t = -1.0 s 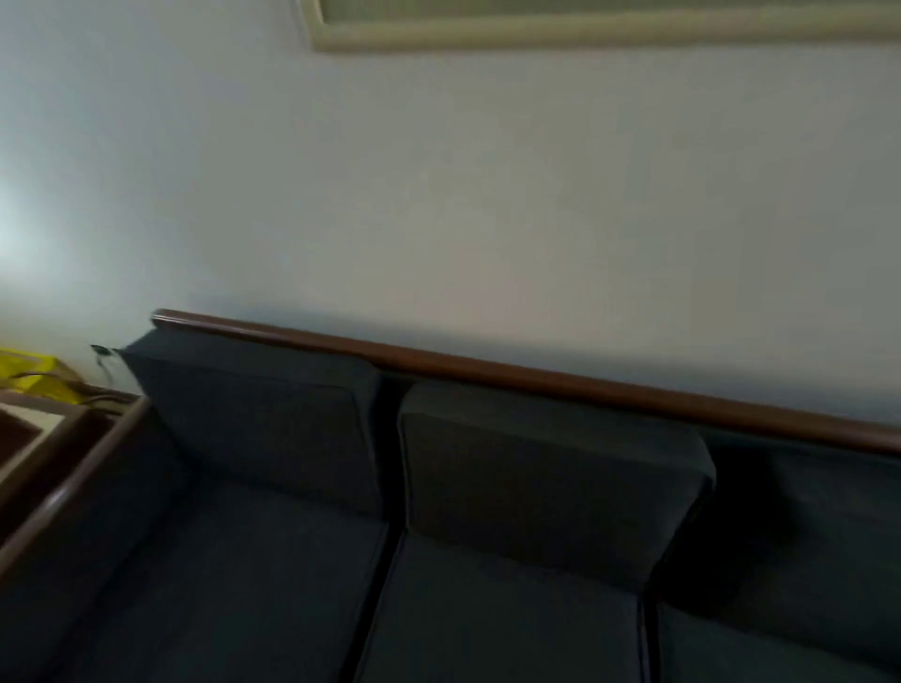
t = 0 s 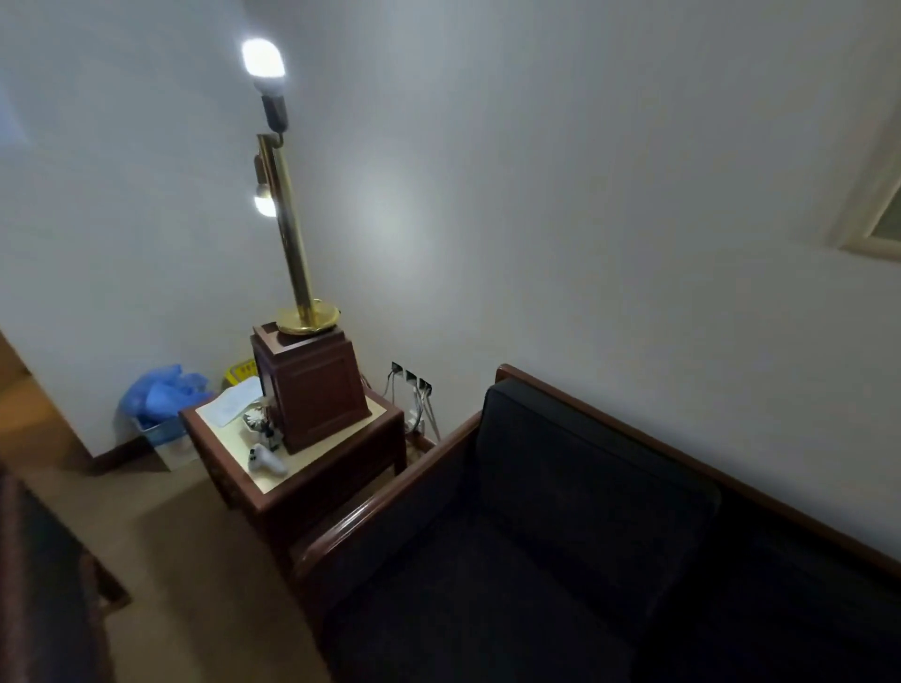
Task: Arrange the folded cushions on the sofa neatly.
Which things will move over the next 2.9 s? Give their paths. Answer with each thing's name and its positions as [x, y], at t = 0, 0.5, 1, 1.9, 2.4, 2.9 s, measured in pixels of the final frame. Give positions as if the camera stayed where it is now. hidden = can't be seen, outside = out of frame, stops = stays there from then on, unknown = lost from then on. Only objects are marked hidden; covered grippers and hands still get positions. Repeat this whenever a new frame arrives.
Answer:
dark gray sofa back cushion: [591, 500] [591, 500] [591, 500] [582, 480] stops

